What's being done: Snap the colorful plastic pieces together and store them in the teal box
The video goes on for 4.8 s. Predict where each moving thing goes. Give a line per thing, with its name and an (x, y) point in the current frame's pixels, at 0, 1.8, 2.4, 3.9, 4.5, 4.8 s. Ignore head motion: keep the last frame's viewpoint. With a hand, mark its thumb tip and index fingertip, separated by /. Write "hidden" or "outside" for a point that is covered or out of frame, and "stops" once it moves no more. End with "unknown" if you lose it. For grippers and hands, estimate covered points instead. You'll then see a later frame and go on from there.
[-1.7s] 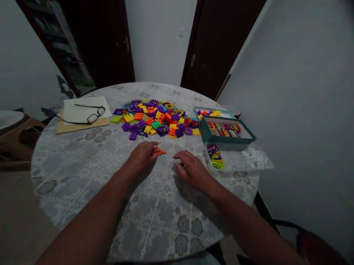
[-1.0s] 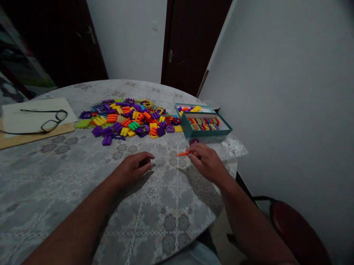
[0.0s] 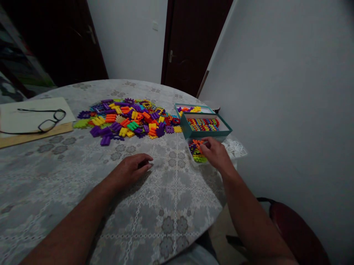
orange ridged block: hidden (155, 130) (154, 159) (136, 175) stops
yellow ridged block: hidden hidden (157, 153) (148, 175) stops
left hand: (153, 166)/(153, 163) (126, 151)/(112, 138) (144, 160)/(131, 139) (138, 156)/(133, 137) (136, 155)/(129, 137) (135, 155)/(130, 138)
right hand: (202, 145)/(200, 142) (152, 106)/(156, 113) (147, 123)/(149, 126) (158, 132)/(159, 132) (167, 135)/(168, 132) (166, 132)/(168, 130)

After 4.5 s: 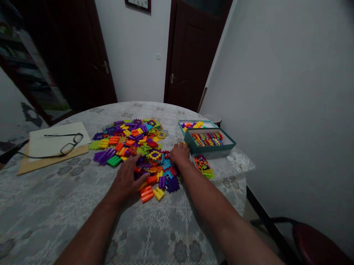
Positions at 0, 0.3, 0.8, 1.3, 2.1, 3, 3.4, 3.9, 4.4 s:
yellow plastic gear: (182, 145) (180, 148) (177, 153) (173, 160) (175, 157) stops
yellow ridged block: (159, 194) (159, 194) (159, 194) (159, 194) (159, 194) (160, 203) (158, 193) (143, 189) (126, 185)
left hand: (147, 173)/(140, 155) (145, 173)/(141, 156) (144, 173)/(142, 156) (148, 177)/(145, 160) (157, 163)/(157, 152) (169, 195)/(169, 173) (167, 198)/(165, 177) (153, 184)/(160, 177) (157, 183)/(163, 177)
right hand: (174, 152)/(175, 148) (173, 148)/(174, 146) (167, 163)/(165, 158) (177, 164)/(171, 157) (172, 165)/(166, 160) (179, 165)/(171, 165) (179, 190)/(169, 173) (176, 183)/(169, 178) (172, 187)/(166, 179)

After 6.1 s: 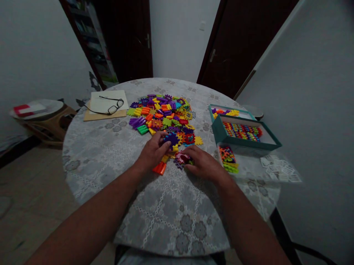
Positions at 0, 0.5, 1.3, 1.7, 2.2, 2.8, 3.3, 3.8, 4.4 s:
stack of purple and blue gears: (170, 139) (177, 144) (180, 150) (180, 150) (178, 147) (176, 144) (181, 150) stops
left hand: (170, 143)/(170, 136) (173, 148)/(175, 141) (175, 152)/(180, 143) (175, 151)/(178, 142) (175, 150)/(178, 146) (173, 148)/(174, 143) (176, 153)/(180, 149) (175, 152)/(177, 147) (177, 152)/(178, 146)
right hand: (187, 164)/(180, 156) (192, 148)/(186, 147) (188, 152)/(178, 145) (187, 153)/(177, 143) (195, 148)/(186, 140) (194, 154)/(190, 152) (189, 148)/(183, 144) (188, 151)/(180, 145) (181, 156)/(179, 149)

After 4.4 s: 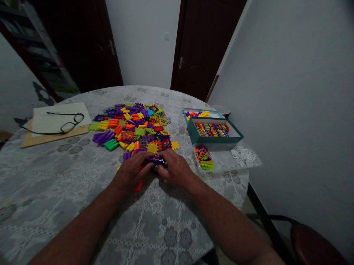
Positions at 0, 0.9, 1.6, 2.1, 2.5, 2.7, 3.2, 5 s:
stack of purple and blue gears: (157, 160) (153, 163) (153, 162) (154, 164) (166, 154) (217, 121) (229, 129) (231, 129)
left hand: (153, 164)/(154, 157) (152, 156)/(156, 160) (154, 158)/(158, 160) (153, 159)/(159, 160) (146, 153)/(152, 154) (134, 146)/(139, 148) (142, 151)/(141, 152) (143, 156)/(145, 155)
right hand: (159, 166)/(156, 159) (155, 170)/(149, 159) (156, 169)/(151, 152) (157, 169)/(151, 156) (171, 158)/(169, 151) (216, 123)/(217, 119) (230, 130)/(232, 127) (234, 128)/(231, 125)

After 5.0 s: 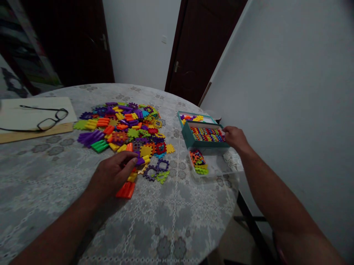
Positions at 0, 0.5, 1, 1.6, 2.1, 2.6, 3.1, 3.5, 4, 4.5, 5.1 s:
stack of red and purple gears: hidden hidden hidden hidden hidden (135, 160) (143, 163) (144, 161) (147, 167) (144, 163) (147, 166)
left hand: (137, 159)/(137, 158) (141, 161)/(141, 161) (140, 161)/(140, 161) (131, 157)/(133, 157) (131, 162)/(133, 155) (135, 165)/(137, 161) (143, 167)/(146, 163) (138, 163)/(139, 161) (141, 167)/(143, 167) (141, 166)/(142, 165) (143, 169)/(146, 167)
right hand: (226, 134)/(223, 131) (221, 139)/(222, 137) unknown

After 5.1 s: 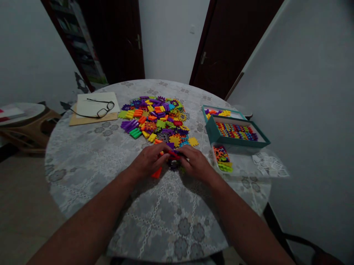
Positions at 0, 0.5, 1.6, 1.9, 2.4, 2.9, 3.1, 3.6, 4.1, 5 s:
light blue plastic gear: (185, 144) (185, 144) (185, 144) (185, 144) (184, 145) (185, 145) (189, 140) (174, 149) stops
right hand: (179, 158)/(172, 154) (179, 159)/(173, 151) (179, 152)/(175, 152) (178, 153)/(173, 151) (187, 149)/(182, 145) (187, 150)/(188, 151) (193, 143)/(191, 145) (180, 152)/(177, 152) (178, 155)/(174, 156) (189, 147)/(190, 138)

